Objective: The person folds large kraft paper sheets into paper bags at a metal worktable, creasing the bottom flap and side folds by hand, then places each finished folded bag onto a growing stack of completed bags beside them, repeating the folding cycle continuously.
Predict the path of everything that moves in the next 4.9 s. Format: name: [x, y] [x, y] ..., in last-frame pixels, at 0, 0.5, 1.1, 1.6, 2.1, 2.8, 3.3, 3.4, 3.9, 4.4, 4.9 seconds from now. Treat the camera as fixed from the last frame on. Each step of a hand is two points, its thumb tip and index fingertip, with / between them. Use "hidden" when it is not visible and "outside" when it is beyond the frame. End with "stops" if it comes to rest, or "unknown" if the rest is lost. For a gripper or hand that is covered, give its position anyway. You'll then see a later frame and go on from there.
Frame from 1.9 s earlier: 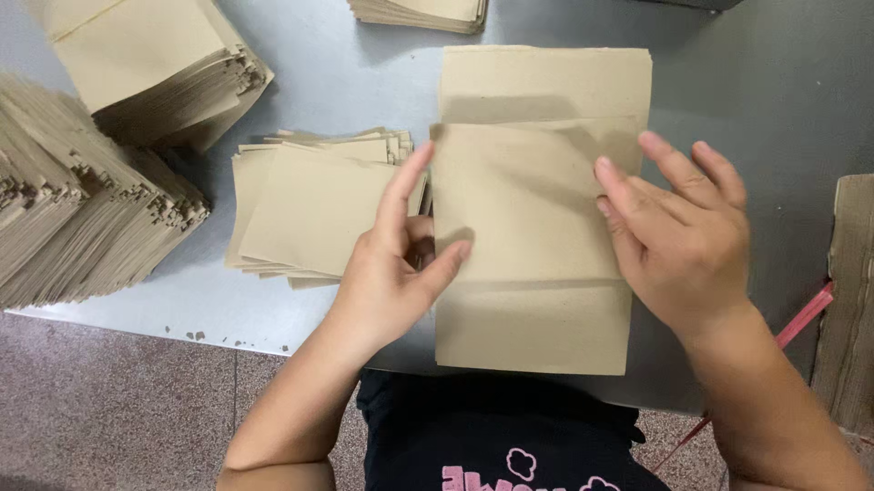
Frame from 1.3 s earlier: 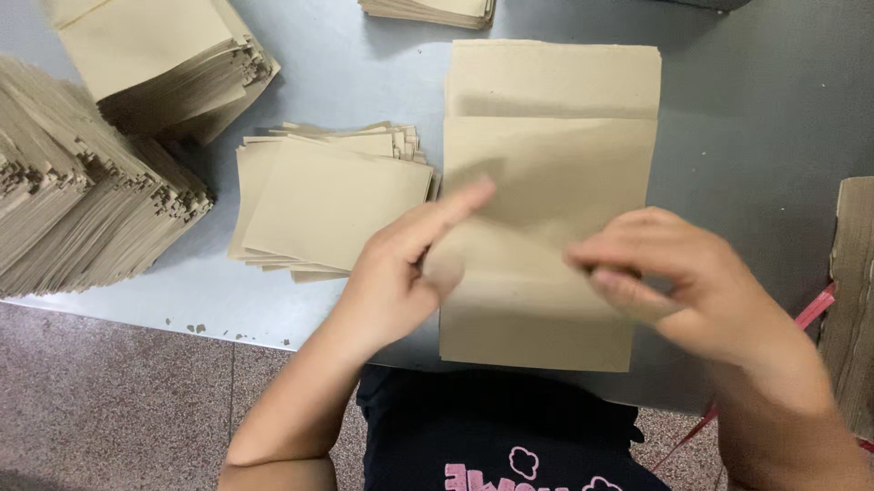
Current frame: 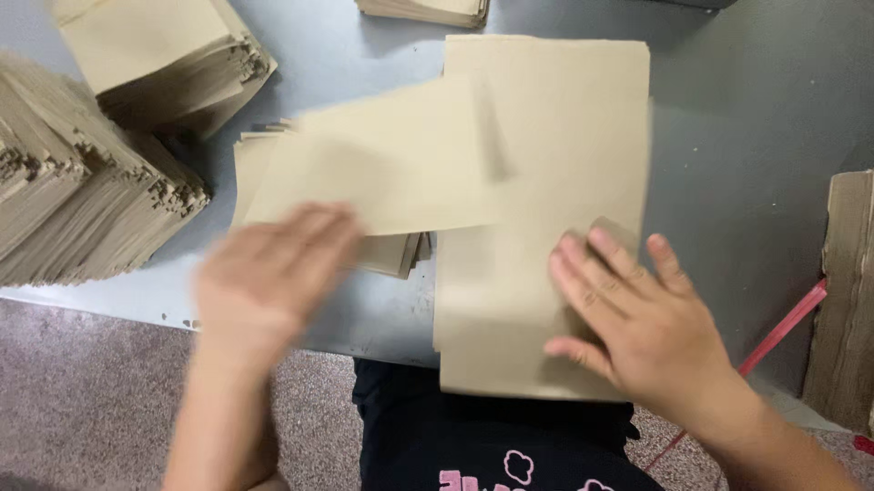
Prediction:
kraft paper sheet: [382, 161] [318, 203] [318, 203] [318, 203] [318, 203] [318, 203] [318, 203] [318, 203] hidden hidden hidden
kraft paper sheet: [544, 232] [537, 203] [540, 193] [540, 256] [556, 217] [523, 210] [525, 208] [525, 204] [326, 212] [327, 199] [327, 199]
kraft paper sheet: hidden hidden hidden hidden [537, 328] [537, 328] [537, 328] [537, 328] [540, 206] stops
left hand: [347, 249]/[349, 225] [465, 361]/[482, 332] [464, 355]/[478, 327] [445, 323]/[484, 288] [476, 265]/[430, 170] [470, 261]/[464, 244] [449, 291]/[443, 233] [445, 309]/[482, 275] [305, 265]/[323, 248] [510, 359]/[494, 346] [491, 394]/[491, 349]
right hand: [546, 344]/[551, 260] [544, 303]/[552, 237] [552, 362]/[530, 314] [564, 410]/[555, 389] [604, 276]/[647, 204] [597, 232]/[622, 203] [606, 313]/[607, 291] [624, 309]/[635, 291] [554, 380]/[544, 337] [551, 353]/[552, 331] [551, 363]/[549, 335]

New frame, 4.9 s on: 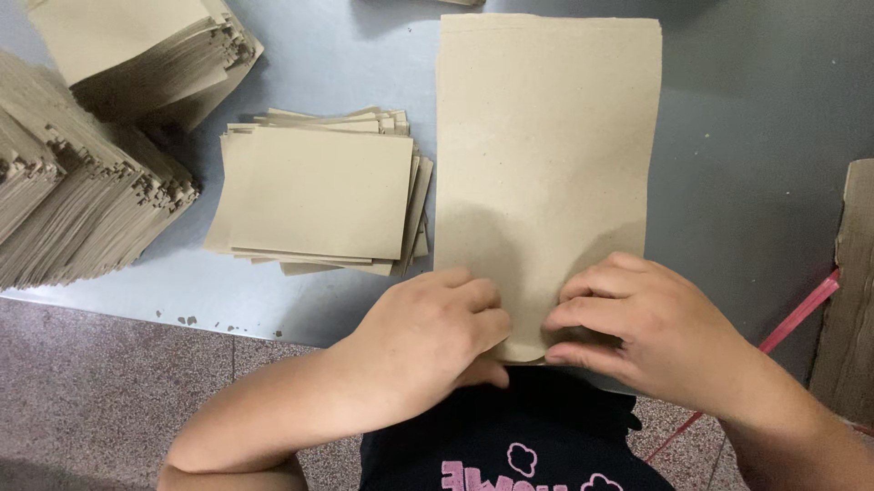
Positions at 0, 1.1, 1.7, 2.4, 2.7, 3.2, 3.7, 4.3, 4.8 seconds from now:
kraft paper sheet: [544, 191] [544, 288] [544, 220] [548, 216] [549, 219] [314, 197] [313, 187] stops
kraft paper sheet: hidden hidden [516, 351] [516, 351] [516, 351] [543, 188] [541, 188] [531, 258] [535, 216]
left hand: [494, 388]/[493, 343] [468, 321]/[485, 296] [473, 273]/[426, 164] [479, 282]/[450, 193] [481, 302]/[508, 263] [302, 270]/[309, 244] [476, 362]/[464, 339] [465, 318]/[486, 293] [472, 245]/[429, 152]
right hand: [554, 356]/[552, 328] [649, 427]/[623, 314] [607, 280]/[717, 176] [560, 334]/[556, 304] [611, 349]/[613, 319] [552, 297]/[573, 224] [545, 353]/[541, 324] [619, 388]/[615, 354] [610, 251]/[688, 164]

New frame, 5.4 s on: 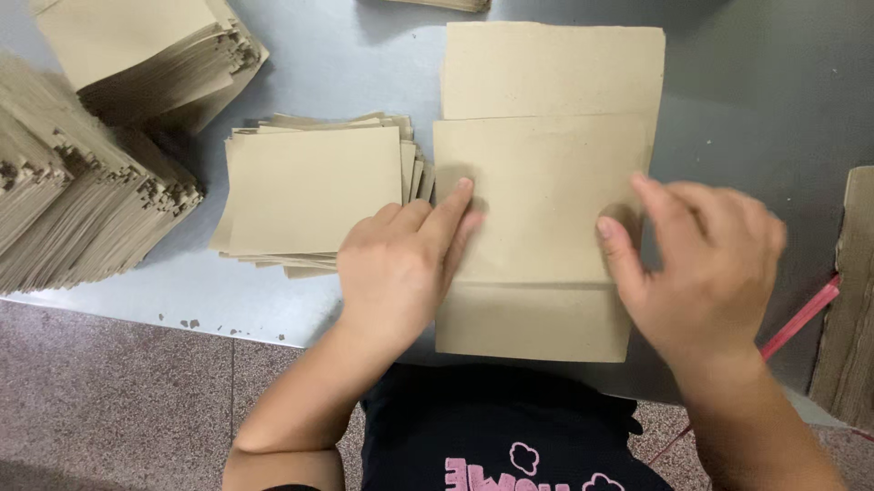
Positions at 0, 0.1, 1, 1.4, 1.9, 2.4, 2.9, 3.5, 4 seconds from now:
kraft paper sheet: [538, 200] [538, 198] [372, 180] [330, 198] stops
kraft paper sheet: [550, 82] [550, 82] [550, 82] [545, 191] [548, 191] [545, 190] [541, 230] [541, 180] [540, 180]
left hand: [483, 225]/[464, 181] [501, 262]/[463, 189] [344, 259]/[358, 231] [455, 355]/[446, 338] [476, 360]/[471, 342] [471, 348]/[475, 330] [444, 300]/[470, 270] [476, 210]/[463, 183] [455, 255]/[436, 191]
right hand: [608, 226]/[623, 197] [555, 266]/[565, 241] [553, 366]/[550, 335] [559, 367]/[548, 333] [554, 357]/[550, 335] [563, 374]/[550, 332] [632, 359]/[619, 277] [610, 228]/[639, 172] [604, 299]/[610, 261]

